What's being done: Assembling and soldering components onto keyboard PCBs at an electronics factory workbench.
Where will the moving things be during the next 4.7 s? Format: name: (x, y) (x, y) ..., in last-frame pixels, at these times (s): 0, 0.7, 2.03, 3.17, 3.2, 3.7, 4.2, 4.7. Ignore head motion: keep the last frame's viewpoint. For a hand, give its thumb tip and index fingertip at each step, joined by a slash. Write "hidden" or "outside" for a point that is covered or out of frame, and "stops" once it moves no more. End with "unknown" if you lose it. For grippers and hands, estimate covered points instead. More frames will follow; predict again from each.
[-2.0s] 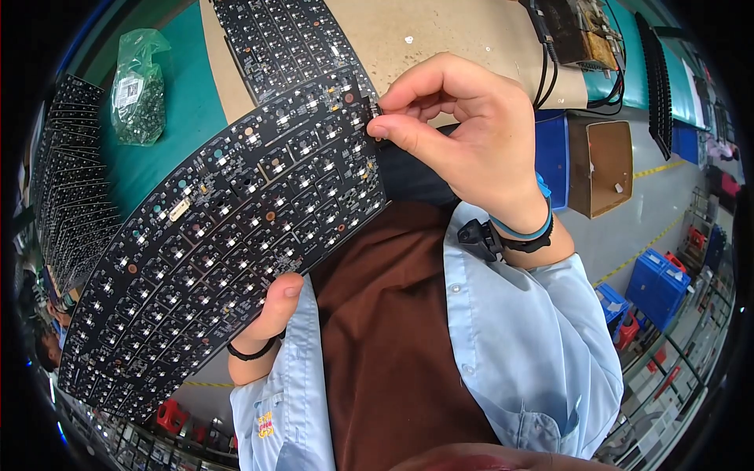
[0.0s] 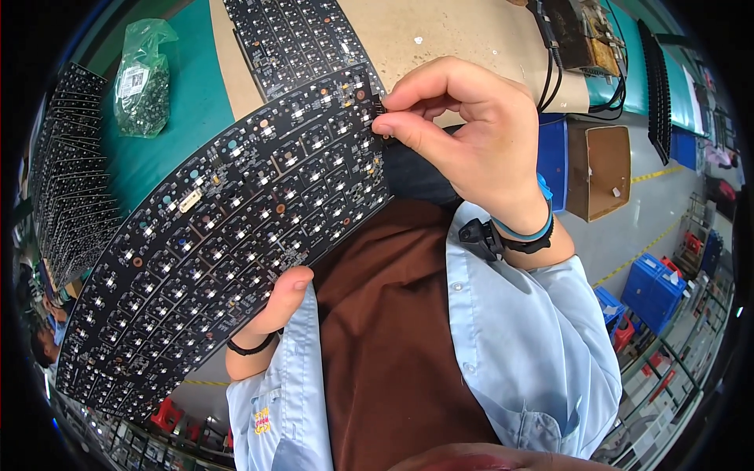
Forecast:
black keyboard PCB: (222, 235) (193, 261) outside hidden hidden (126, 435) (108, 343) (105, 344)
left hand: (305, 279)/(256, 202) (279, 327)/(200, 217) (299, 297)/(162, 261) outside outside (236, 305)/(161, 287) (265, 214)/(246, 189) (205, 193)/(157, 174)

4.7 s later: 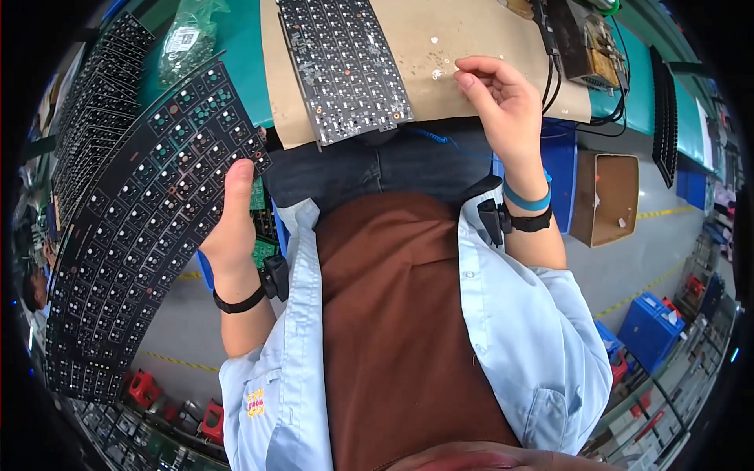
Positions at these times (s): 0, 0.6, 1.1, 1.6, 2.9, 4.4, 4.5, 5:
black keyboard PCB: (132, 224) (138, 222) (121, 210) (110, 217) (71, 255) (233, 393) (238, 396) (241, 386)
left hand: (248, 155)/(215, 131) (236, 166)/(189, 132) (202, 173)/(156, 141) (194, 177)/(150, 146) (121, 266)/(107, 195) (244, 285)/(212, 286) (247, 292)/(213, 302) (252, 296)/(217, 308)
right hand: (463, 78)/(459, 63) (469, 83)/(464, 69) (467, 75)/(463, 63) (462, 77)/(459, 68) (471, 84)/(464, 72) (471, 89)/(466, 77) (469, 89)/(465, 78) (476, 95)/(471, 83)

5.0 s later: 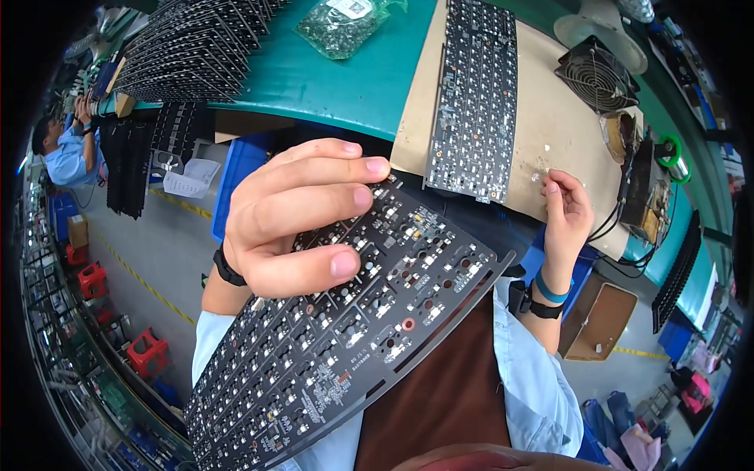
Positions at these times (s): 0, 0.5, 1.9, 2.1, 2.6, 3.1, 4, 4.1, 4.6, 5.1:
black keyboard PCB: (312, 341) (353, 271) (336, 269) (326, 286) (303, 282) (137, 147) (178, 124) (193, 117) (248, 109) (281, 95)
left hand: (358, 259)/(348, 253) (358, 193)/(351, 197) (366, 205)/(371, 188) (374, 214)/(378, 200) (371, 215)/(367, 190) (231, 130)/(180, 80) (238, 119)/(244, 76) (247, 117)/(253, 76) (275, 111)/(300, 80) (298, 113)/(325, 87)
right hand: (552, 182)/(552, 171) (545, 164)/(545, 155) (546, 167)/(547, 156) (546, 171)/(548, 160) (546, 171)/(547, 162) (552, 177)/(552, 166) (548, 170)/(549, 161) (549, 170)/(550, 161) (545, 165)/(546, 154) (544, 165)/(546, 155)

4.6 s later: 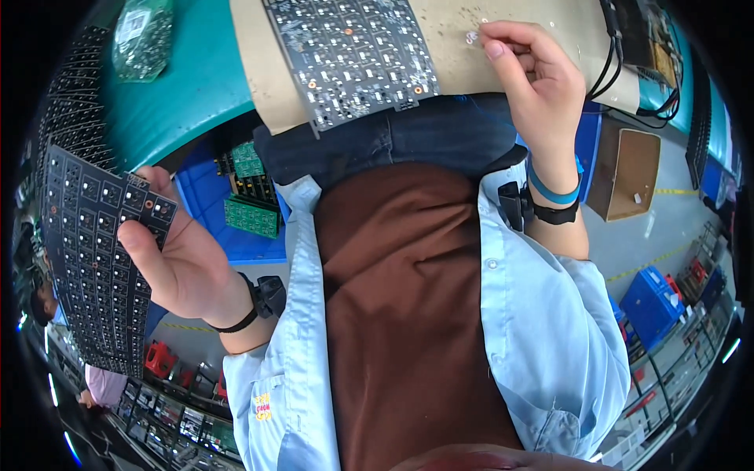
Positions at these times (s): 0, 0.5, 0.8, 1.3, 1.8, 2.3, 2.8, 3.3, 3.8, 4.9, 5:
black keyboard PCB: (100, 271) (103, 241) (113, 201) (123, 171) (137, 153) (126, 240) (138, 327) (137, 323) (121, 308) (88, 276) (93, 281)
black keyboard PCB: (342, 24) (342, 24) (342, 24) (342, 24) (342, 24) (333, 20) (272, 13) outside hidden hidden hidden
left hand: (118, 243)/(116, 188) (132, 227)/(136, 171) (143, 189)/(151, 138) (147, 171)/(159, 118) (156, 159)/(169, 108) (168, 198)/(146, 157) (183, 274)/(127, 251) (186, 269)/(134, 242) (178, 236)/(124, 213) (145, 197)/(106, 167) (149, 204)/(107, 175)
right hand: (490, 45)/(486, 30) (488, 46)/(485, 31) (487, 46)/(483, 32) (494, 49)/(492, 38) (480, 58)/(480, 45) (442, 95)/(423, 75) (451, 93)/(425, 84) (465, 49)/(423, 35) unknown

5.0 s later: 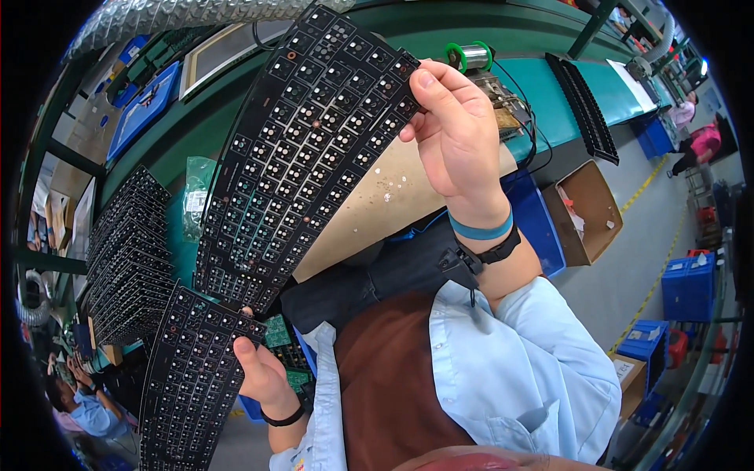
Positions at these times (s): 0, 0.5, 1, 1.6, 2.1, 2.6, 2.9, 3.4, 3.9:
black keyboard PCB: (188, 383) (208, 426) (210, 440) (208, 411) (206, 424) (206, 419) (207, 421) (204, 415) (212, 390)
black keyboard PCB: (295, 159) (295, 169) (299, 189) (319, 170) (291, 198) (304, 171) (314, 181) (318, 229) (301, 211)
left hand: (238, 341)/(207, 321) (258, 372)/(214, 359) (261, 384)/(233, 368) (271, 357)/(238, 337) (259, 380)/(217, 365) (267, 373)/(224, 360) (269, 374)/(226, 361) (271, 366)/(232, 348) (287, 352)/(246, 329)
right hand: (426, 74)/(413, 64) (431, 79)/(412, 66) (435, 91)/(419, 83) (474, 88)/(460, 79) (421, 104)/(409, 93) (448, 122)/(437, 113) (432, 178)/(430, 161) (396, 239)/(392, 244) (351, 274)/(334, 268)

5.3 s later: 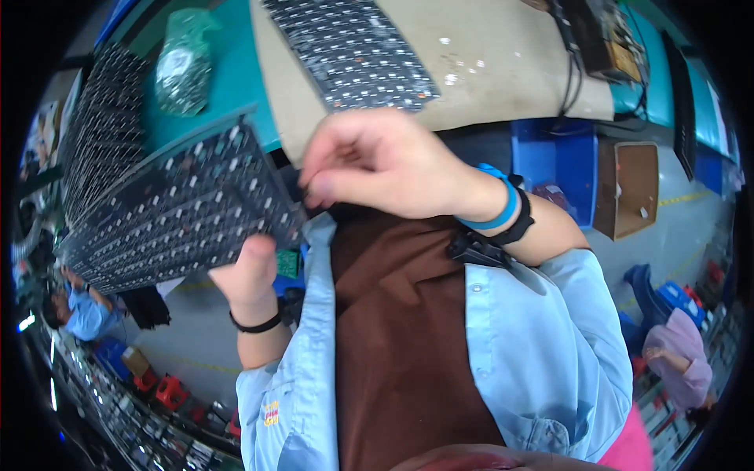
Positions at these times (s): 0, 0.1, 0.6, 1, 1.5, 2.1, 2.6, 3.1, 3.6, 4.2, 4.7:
black keyboard PCB: (165, 218) (155, 228) (158, 293) (219, 320) (178, 259) (173, 263) (178, 254) (179, 257) (184, 256) (191, 263) (201, 272)
small switch component: (303, 198) (318, 172) (316, 158) (316, 149) (315, 137) (294, 141) (302, 135) (299, 139) (296, 140) (300, 138) (307, 151)
left hand: (262, 244)/(241, 189) (259, 217)/(220, 170) (285, 206)/(293, 171) (321, 238)/(285, 202) (293, 178)/(266, 151) (275, 178)/(235, 161) (284, 181)/(250, 158) (280, 181)/(237, 161) (285, 184)/(259, 156) (295, 184)/(271, 154) (298, 203)/(269, 164)
right hand: (319, 198)/(310, 195) (328, 171)/(320, 165) (307, 154)/(301, 143) (373, 164)/(369, 153) (328, 139)/(321, 122) (308, 145)/(297, 120) (310, 142)/(295, 116) (308, 147)/(298, 122) (301, 147)/(315, 137) (305, 147)/(318, 135) (309, 163)/(311, 141)

